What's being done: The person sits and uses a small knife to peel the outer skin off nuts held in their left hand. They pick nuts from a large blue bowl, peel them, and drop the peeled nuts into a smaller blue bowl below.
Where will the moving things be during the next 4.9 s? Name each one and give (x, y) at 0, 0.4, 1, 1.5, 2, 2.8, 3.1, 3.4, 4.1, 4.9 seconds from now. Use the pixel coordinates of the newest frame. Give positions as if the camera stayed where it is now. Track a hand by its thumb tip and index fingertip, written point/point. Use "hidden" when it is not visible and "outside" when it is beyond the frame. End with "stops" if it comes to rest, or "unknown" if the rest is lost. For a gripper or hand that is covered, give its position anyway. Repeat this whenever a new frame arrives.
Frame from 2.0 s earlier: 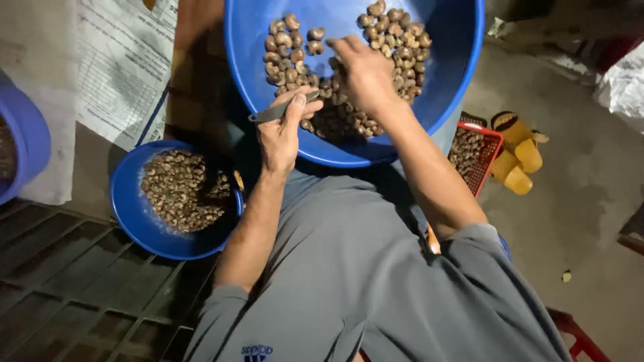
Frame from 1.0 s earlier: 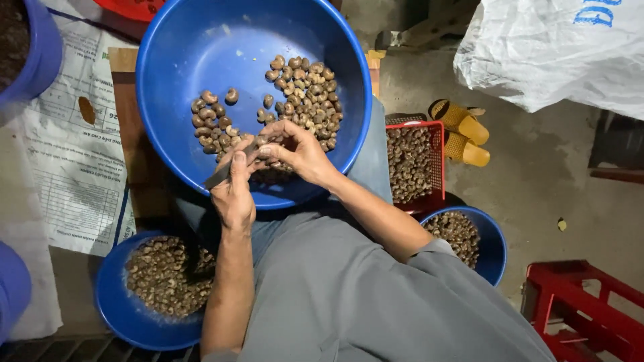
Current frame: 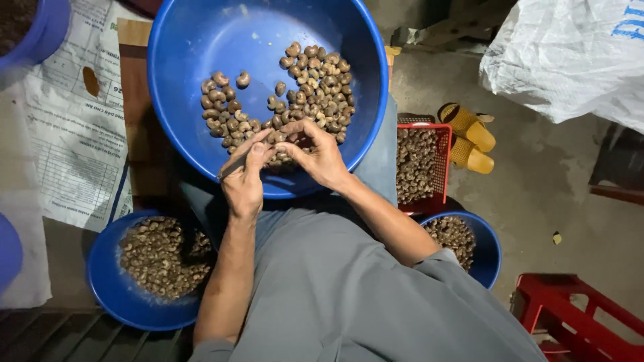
small metal knife: (243, 159) (247, 160) (247, 163) (244, 161) (245, 159) (197, 160) (192, 164) (194, 168) (212, 165) (246, 155)
left hand: (256, 148)/(262, 136) (268, 147)/(271, 137) (264, 149)/(269, 138) (258, 149)/(263, 137) (265, 148)/(269, 140) (209, 144)/(214, 129) (202, 148)/(209, 131) (202, 154)/(209, 137) (225, 155)/(226, 139) (267, 140)/(273, 127)
right hand: (278, 147)/(282, 129) (280, 148)/(287, 132) (285, 142)/(278, 135) (286, 141)/(280, 135) (291, 143)/(284, 139) (427, 142)/(423, 146) (419, 120)/(420, 126) (284, 107)/(268, 99) (262, 114)/(250, 100) (290, 132)/(282, 115)

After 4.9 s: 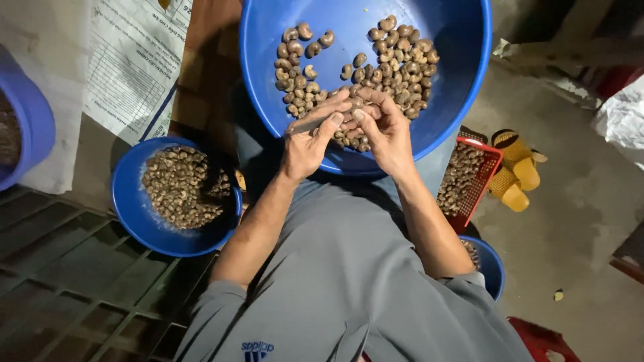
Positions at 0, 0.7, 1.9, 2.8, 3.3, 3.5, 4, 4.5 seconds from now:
small metal knife: (313, 123) (313, 121) (318, 126) (299, 115) (297, 118) (292, 122) (294, 119) (318, 129)
brown cashew nut: (356, 105) (355, 113) (352, 123) hidden hidden hidden hidden hidden
brown cashew nut: hidden hidden hidden hidden hidden hidden (336, 84) (358, 115)
left hand: (340, 114)/(350, 103) (337, 113)/(347, 105) (343, 121)/(351, 109) (317, 108)/(326, 97) (315, 113)/(321, 101) (310, 117)/(318, 104) (311, 112)/(317, 99) (347, 121)/(356, 111)
right hand: (360, 113)/(358, 93) (354, 124)/(364, 104) (360, 121)/(355, 117) (469, 162)/(472, 159) (394, 74)/(402, 55) (332, 68)/(320, 27) (336, 84)/(336, 71) (360, 120)/(362, 99)

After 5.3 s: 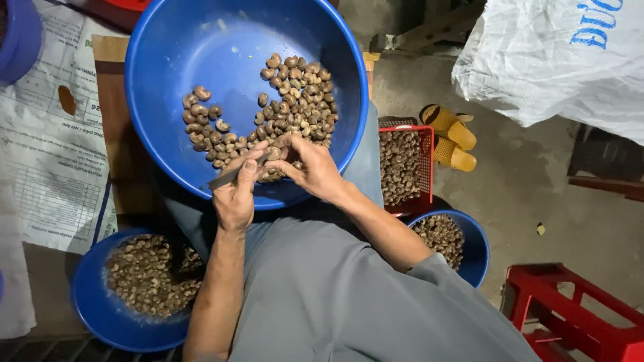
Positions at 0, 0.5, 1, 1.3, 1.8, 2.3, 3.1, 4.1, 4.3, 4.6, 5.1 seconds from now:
small metal knife: (233, 175) (232, 176) (233, 173) (228, 169) (206, 174) (191, 185) (197, 181) (229, 169) stops
left hand: (249, 162)/(259, 153) (250, 165)/(258, 154) (244, 160)/(255, 153) (238, 159)/(245, 149) (219, 159)/(228, 145) (203, 172)/(208, 158) (209, 165)/(214, 153) (238, 159)/(244, 147) stops
right hand: (272, 165)/(279, 144) (266, 169)/(278, 158) (366, 123)/(371, 124) (403, 146)/(409, 148) (325, 105)/(326, 93) (220, 122)/(201, 105) (244, 140)/(240, 134) (263, 151)/(261, 138) (263, 152)/(261, 140) (265, 154)/(262, 141) (267, 163)/(269, 145)

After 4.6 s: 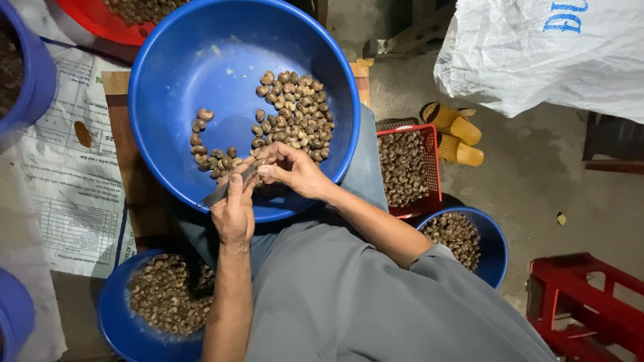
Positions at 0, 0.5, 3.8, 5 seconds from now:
right hand: (264, 169)/(260, 157) (266, 177)/(266, 160) outside/(610, 82) unknown

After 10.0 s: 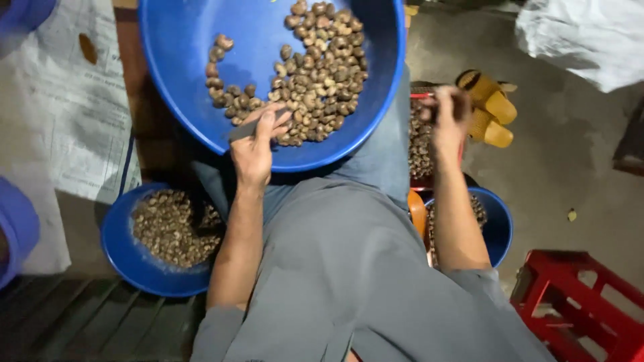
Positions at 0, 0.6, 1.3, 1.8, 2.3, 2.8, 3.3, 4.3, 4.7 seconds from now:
right hand: (440, 89)/(443, 93) (418, 83)/(423, 71) (300, 87)/(292, 80) (290, 100)/(296, 86) (284, 106)/(277, 97) (290, 109)/(282, 92) (290, 109)/(281, 99) (294, 107)/(286, 97) (286, 113)/(286, 99)

